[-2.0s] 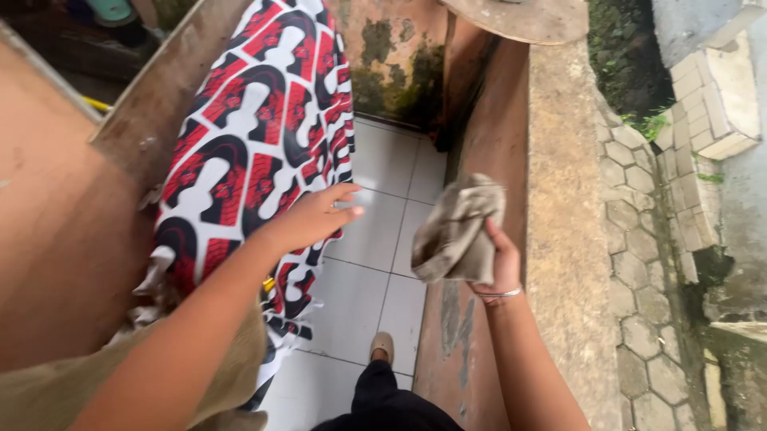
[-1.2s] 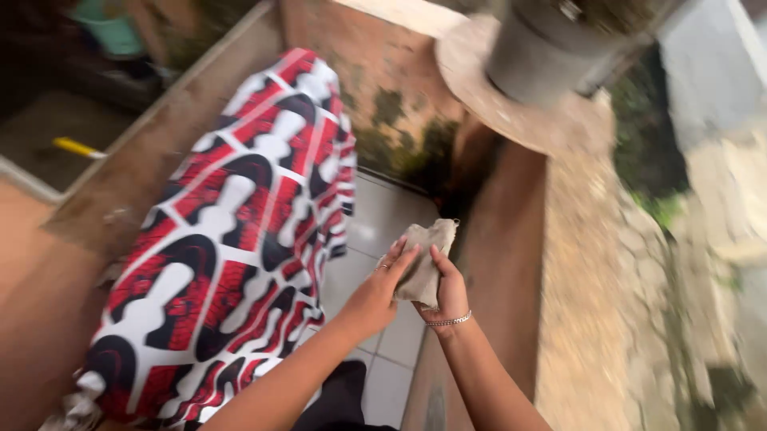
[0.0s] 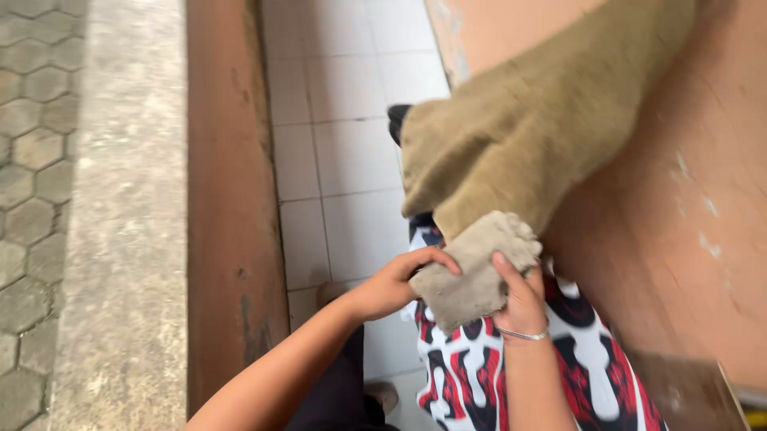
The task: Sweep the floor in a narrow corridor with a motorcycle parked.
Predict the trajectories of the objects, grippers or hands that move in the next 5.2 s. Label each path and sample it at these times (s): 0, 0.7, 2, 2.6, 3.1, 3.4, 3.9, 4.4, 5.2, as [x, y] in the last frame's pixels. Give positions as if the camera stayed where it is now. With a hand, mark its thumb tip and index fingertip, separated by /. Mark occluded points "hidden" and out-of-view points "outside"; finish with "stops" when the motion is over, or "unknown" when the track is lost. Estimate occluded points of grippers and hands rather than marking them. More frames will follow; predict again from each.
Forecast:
gray-beige cleaning rag: [475, 271] [226, 83] outside outside outside outside outside outside outside
left hand: [434, 290]/[456, 269] [220, 85]/[241, 79] outside outside outside outside outside outside outside
right hand: [500, 257]/[507, 232] [222, 61]/[228, 34] outside outside outside outside outside outside outside

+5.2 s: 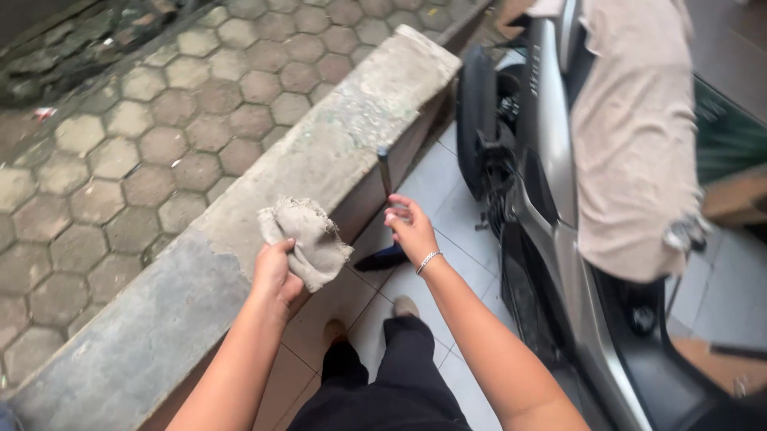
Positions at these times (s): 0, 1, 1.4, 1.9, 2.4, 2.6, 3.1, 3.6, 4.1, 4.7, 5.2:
gray-beige cleaning rag: [307, 241] [229, 423] outside outside outside outside hidden hidden hidden hidden hidden
blue broom with red-yellow handle: [388, 198] [377, 244] [273, 395] outside outside outside outside outside outside outside outside
left hand: [290, 239]/[291, 219] outside outside outside outside outside unknown
right hand: [388, 218]/[387, 202] [335, 260]/[332, 260] outside outside outside outside outside outside outside unknown

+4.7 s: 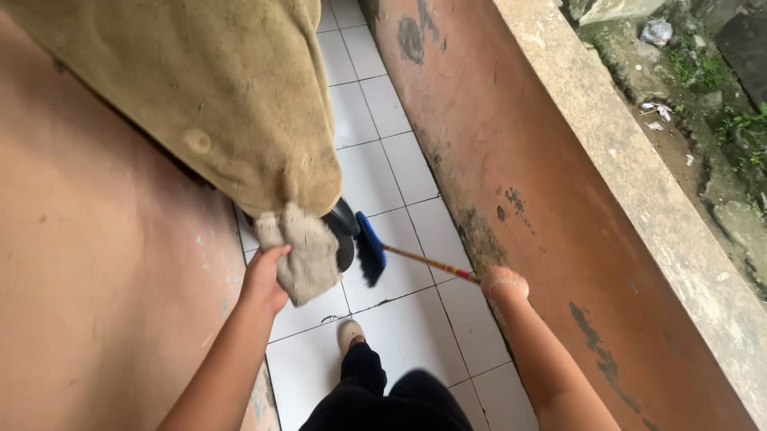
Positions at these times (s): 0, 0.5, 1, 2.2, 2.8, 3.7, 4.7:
gray-beige cleaning rag: [301, 251] [309, 146] [348, 27] outside outside outside outside
blue broom with red-yellow handle: [419, 259] [365, 188] [404, 68] outside outside outside outside
left hand: [286, 243]/[286, 225] [294, 136]/[295, 130] [338, 19]/[337, 16] outside outside outside outside
right hand: [476, 277]/[487, 277] [404, 198]/[416, 203] [453, 66]/[454, 72] outside outside outside outside

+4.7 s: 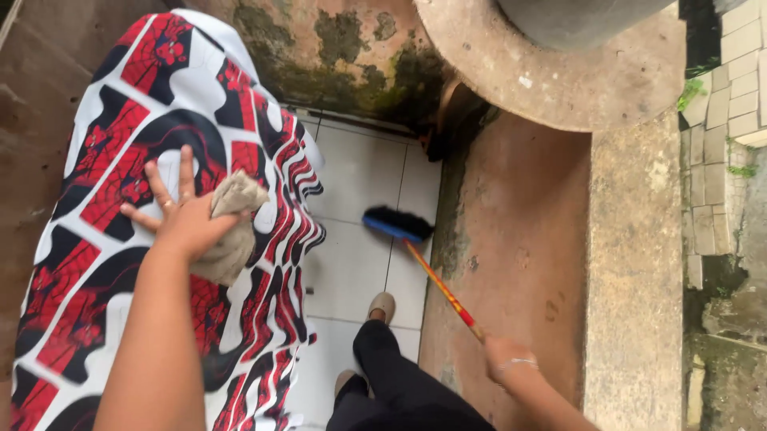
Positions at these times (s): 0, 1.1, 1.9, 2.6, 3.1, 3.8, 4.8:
gray-beige cleaning rag: [230, 225] [228, 335] [203, 415] [210, 422] outside outside outside
blue broom with red-yellow handle: [434, 278] [433, 391] [366, 342] [402, 342] [423, 427] outside outside
left hand: [249, 213]/[237, 185] [230, 342]/[217, 327] outside/[188, 415] outside/[197, 415] outside outside outside
right hand: [500, 354]/[481, 328] outside [407, 398]/[407, 392] [468, 417]/[461, 398] outside outside outside

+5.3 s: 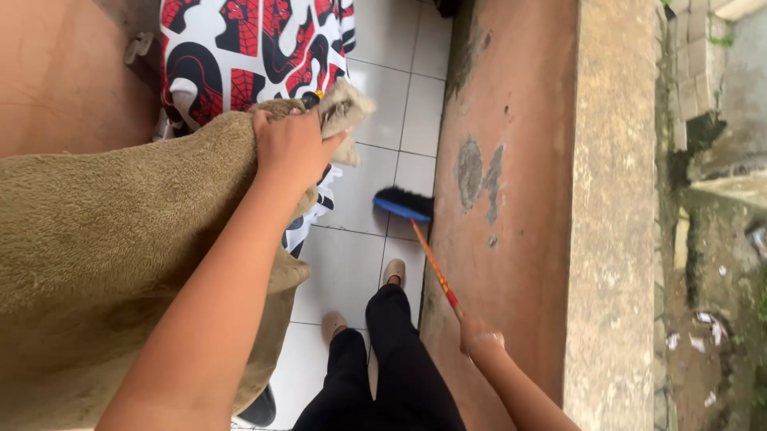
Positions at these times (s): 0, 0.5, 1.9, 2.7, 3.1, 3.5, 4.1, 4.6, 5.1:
gray-beige cleaning rag: [343, 117] [344, 123] [394, 75] outside [609, 22] [581, 172] [570, 246] [540, 332] [537, 337]
blue broom with red-yellow handle: [430, 256] [438, 305] [449, 129] [478, 39] [461, 67] [446, 160] [411, 305] [376, 211] [402, 310]
left hand: [350, 132]/[321, 123] [350, 136]/[319, 134] [385, 75]/[385, 60] outside [605, 10]/[605, 25] [577, 162]/[602, 195] [571, 236]/[574, 266] [541, 324]/[535, 345] [539, 330]/[534, 349]
right hand: [469, 340]/[463, 317] [512, 388]/[505, 361] [486, 184]/[485, 187] [462, 69]/[469, 72] [427, 80]/[427, 85] [408, 149]/[402, 153] [385, 237]/[378, 239] [399, 195]/[399, 197] [397, 292]/[389, 285]

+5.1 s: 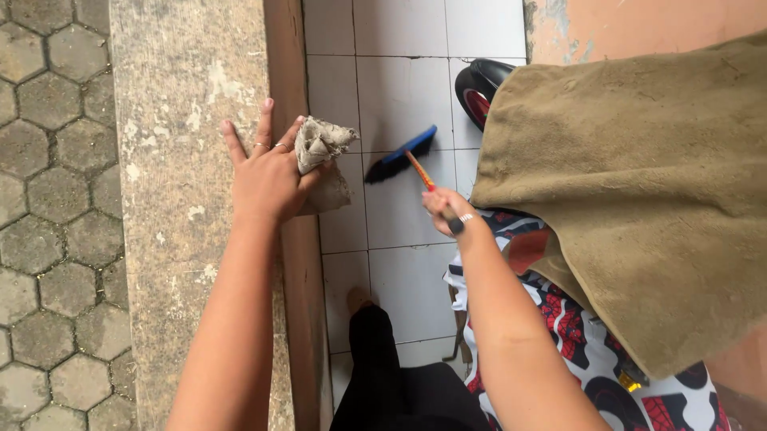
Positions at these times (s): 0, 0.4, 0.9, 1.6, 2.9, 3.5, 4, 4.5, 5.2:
gray-beige cleaning rag: [322, 158] [325, 161] [320, 157] [322, 156] outside outside outside outside outside
blue broom with red-yellow handle: [419, 170] [454, 247] [401, 213] [436, 237] outside [364, 50] outside outside outside
left hand: [328, 167]/[318, 143] [331, 170]/[319, 137] [323, 167]/[313, 135] [330, 160]/[318, 129] outside outside outside outside outside
right hand: [429, 188]/[440, 193] [487, 345]/[488, 335] [421, 188]/[426, 192] [481, 307]/[481, 292] [436, 12]/[440, 19] [419, 67]/[414, 70] outside outside outside

